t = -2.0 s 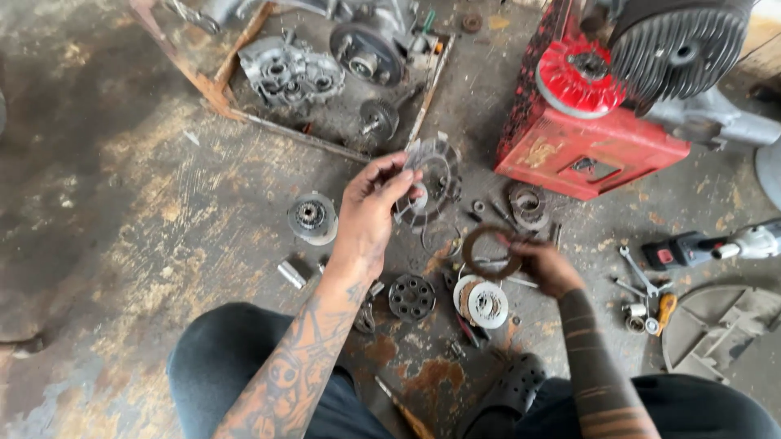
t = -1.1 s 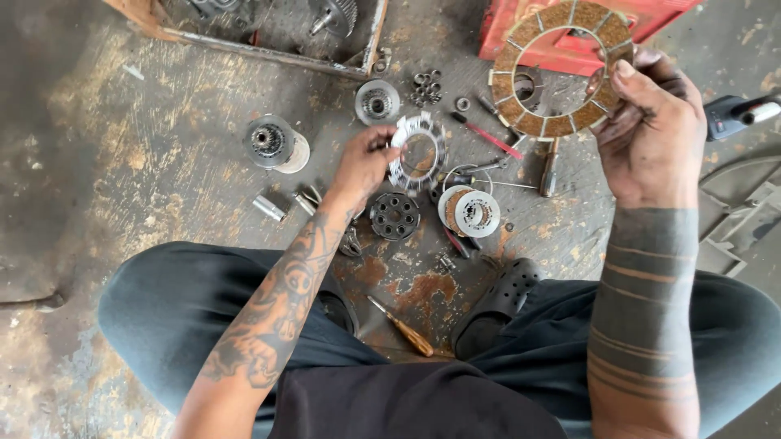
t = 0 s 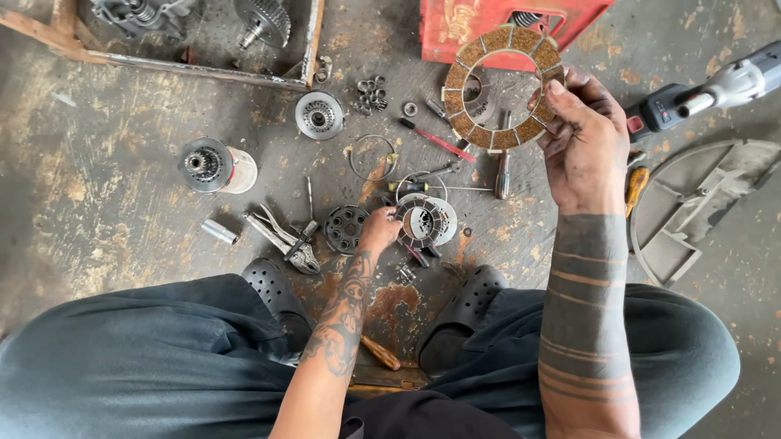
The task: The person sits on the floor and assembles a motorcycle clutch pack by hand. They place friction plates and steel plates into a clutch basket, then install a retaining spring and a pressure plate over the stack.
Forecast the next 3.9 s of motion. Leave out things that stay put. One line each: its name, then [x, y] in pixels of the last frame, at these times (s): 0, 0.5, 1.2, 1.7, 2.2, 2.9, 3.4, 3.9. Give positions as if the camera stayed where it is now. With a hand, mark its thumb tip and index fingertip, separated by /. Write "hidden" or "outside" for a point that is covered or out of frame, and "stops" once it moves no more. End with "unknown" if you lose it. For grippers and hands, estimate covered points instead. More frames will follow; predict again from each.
brown cork friction plate: [504, 88] [478, 90] [415, 159] [397, 169] [380, 168] [384, 167] [393, 183] [399, 189]
left hand: [395, 228]/[393, 210] [331, 116]/[340, 94] [327, 186]/[334, 151] [294, 191]/[300, 156] [276, 174]/[279, 141] [283, 181]/[283, 145] [286, 187]/[292, 156] [290, 191]/[298, 169]
right hand: [561, 90]/[568, 75] [545, 89]/[553, 75] [498, 157]/[499, 129] [476, 183]/[482, 142] [455, 193]/[465, 157] [458, 184]/[470, 143] [489, 183]/[477, 151] [502, 188]/[480, 142]

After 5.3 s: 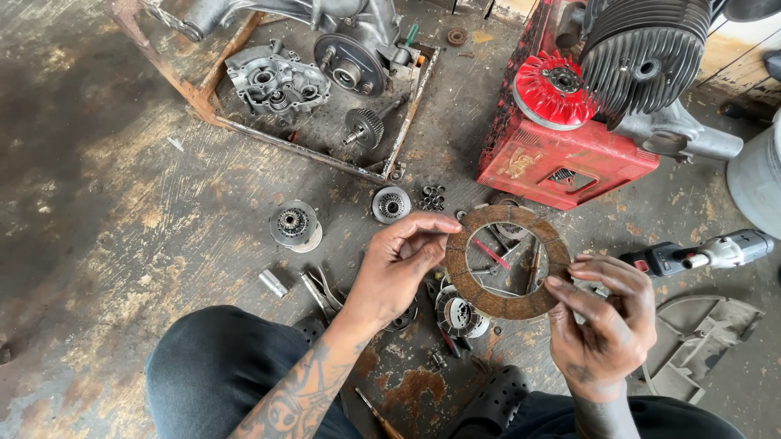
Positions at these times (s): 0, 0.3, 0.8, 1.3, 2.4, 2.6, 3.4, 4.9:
brown cork friction plate: [508, 262] [504, 256] [507, 257] [509, 258] [508, 272] [504, 276] [497, 278] [490, 275]
left hand: [446, 253]/[455, 231] [448, 251]/[448, 220] [451, 259]/[455, 217] [450, 256]/[456, 226] [458, 262]/[461, 230] [463, 264]/[461, 231] [461, 264]/[457, 237] [448, 260]/[439, 234]
right hand: [553, 291]/[555, 282] [542, 291]/[550, 283] [555, 285]/[566, 267] [554, 286]/[568, 272] [555, 309]/[569, 288] [547, 316]/[560, 293] [522, 332]/[536, 310] [518, 337]/[533, 310]

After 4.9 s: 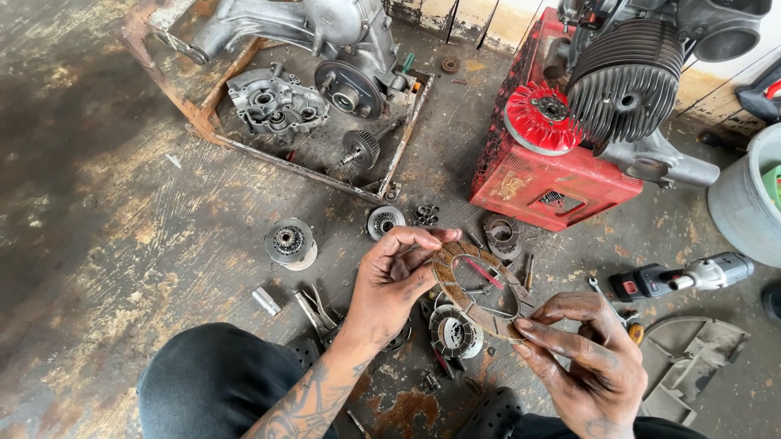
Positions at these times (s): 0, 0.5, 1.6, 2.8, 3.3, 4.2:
brown cork friction plate: [483, 290] [487, 289] [519, 274] [509, 281] [470, 277] [482, 246]
left hand: [443, 275]/[434, 250] [443, 276]/[434, 254] [447, 291]/[450, 267] [451, 283]/[448, 259] [427, 263]/[428, 243] [431, 250]/[437, 219]
right hand: [510, 350]/[524, 324] [519, 344]/[533, 322] [572, 321]/[586, 312] [559, 318]/[590, 308] [509, 315]/[520, 301] [510, 296]/[520, 271]

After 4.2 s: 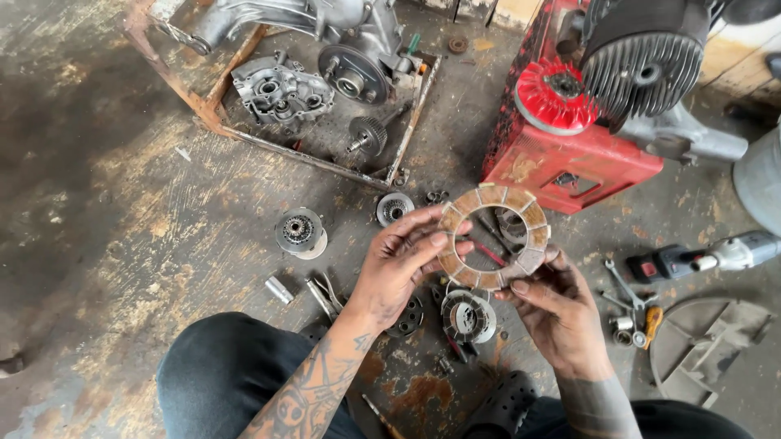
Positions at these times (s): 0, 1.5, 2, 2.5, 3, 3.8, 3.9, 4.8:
brown cork friction plate: [493, 237] [432, 208] [428, 210] [428, 211] [430, 215] [424, 214] [423, 215] [417, 214]
dark shiny tabbed friction plate: [466, 317] [469, 322] [470, 324] [472, 325] [480, 321] [485, 320] [490, 318] [479, 323]
silver slotted steel clutch plate: [475, 321] [475, 321] [475, 321] [480, 324] [482, 320] [486, 319] [490, 317] [483, 321]
left hand: [438, 244]/[445, 209] [406, 208]/[401, 191] [401, 209]/[398, 191] [400, 211]/[395, 192] [404, 213]/[400, 196] [398, 212]/[394, 195] stops
right hand: [524, 288]/[535, 261] [484, 325]/[493, 327] [482, 324]/[499, 328] [483, 327]/[499, 332] [487, 322]/[499, 326] stops

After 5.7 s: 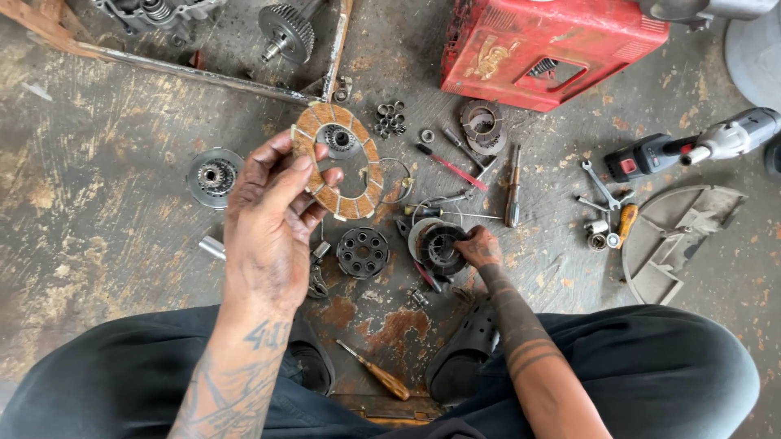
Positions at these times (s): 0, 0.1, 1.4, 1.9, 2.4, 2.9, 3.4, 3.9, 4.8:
brown cork friction plate: [338, 161] [339, 162] hidden [324, 219] [368, 242] [371, 206] [395, 235] [418, 213] [443, 233]
dark shiny tabbed friction plate: [444, 248] [445, 247] [464, 187] [545, 168] [521, 220] [506, 199] [507, 199] [507, 196] [482, 199]
silver slotted steel clutch plate: [447, 250] [446, 249] [433, 173] [345, 149] [413, 184] [430, 206] [428, 208] [427, 220] [450, 236]
left hand: [303, 166]/[300, 134] [304, 165]/[302, 134] [375, 204]/[390, 197] [260, 183]/[292, 183] [333, 213]/[369, 202] [347, 253]/[350, 168] [340, 260]/[363, 185] [362, 283]/[376, 212] [402, 333]/[420, 262]
right hand: [457, 243]/[468, 238] [456, 242]/[468, 237] [498, 191]/[516, 183] [595, 171]/[579, 155] [476, 233]/[498, 187] [491, 206]/[503, 185] [489, 208]/[497, 187] [487, 216]/[499, 190] [494, 222]/[502, 213]

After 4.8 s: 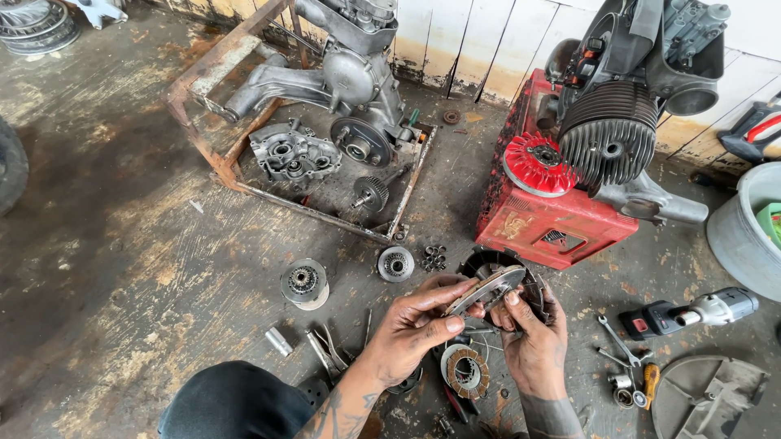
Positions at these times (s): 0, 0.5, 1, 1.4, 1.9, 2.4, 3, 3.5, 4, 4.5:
brown cork friction plate: [483, 289] [485, 292] [480, 291] [484, 293] [501, 305] [503, 315] stops
silver slotted steel clutch plate: [487, 293] [488, 295] [483, 296] [489, 297] [505, 306] [509, 319] [508, 320] [508, 318] stops
left hand: [461, 327]/[474, 286] [467, 337]/[478, 287] [460, 326]/[469, 278] [461, 331]/[475, 285] [480, 358]/[497, 308] [488, 374]/[508, 327] [479, 370]/[503, 327] [473, 368]/[498, 327] [477, 367]/[497, 323] [478, 369]/[495, 317]
right hand: [513, 298]/[518, 293] [517, 298]/[520, 285] [510, 297]/[517, 290] [514, 296]/[520, 292] [524, 295]/[528, 290] [531, 302]/[538, 281] [528, 301]/[531, 280] [531, 302]/[539, 279] [531, 300]/[543, 279] [524, 302]/[533, 280]

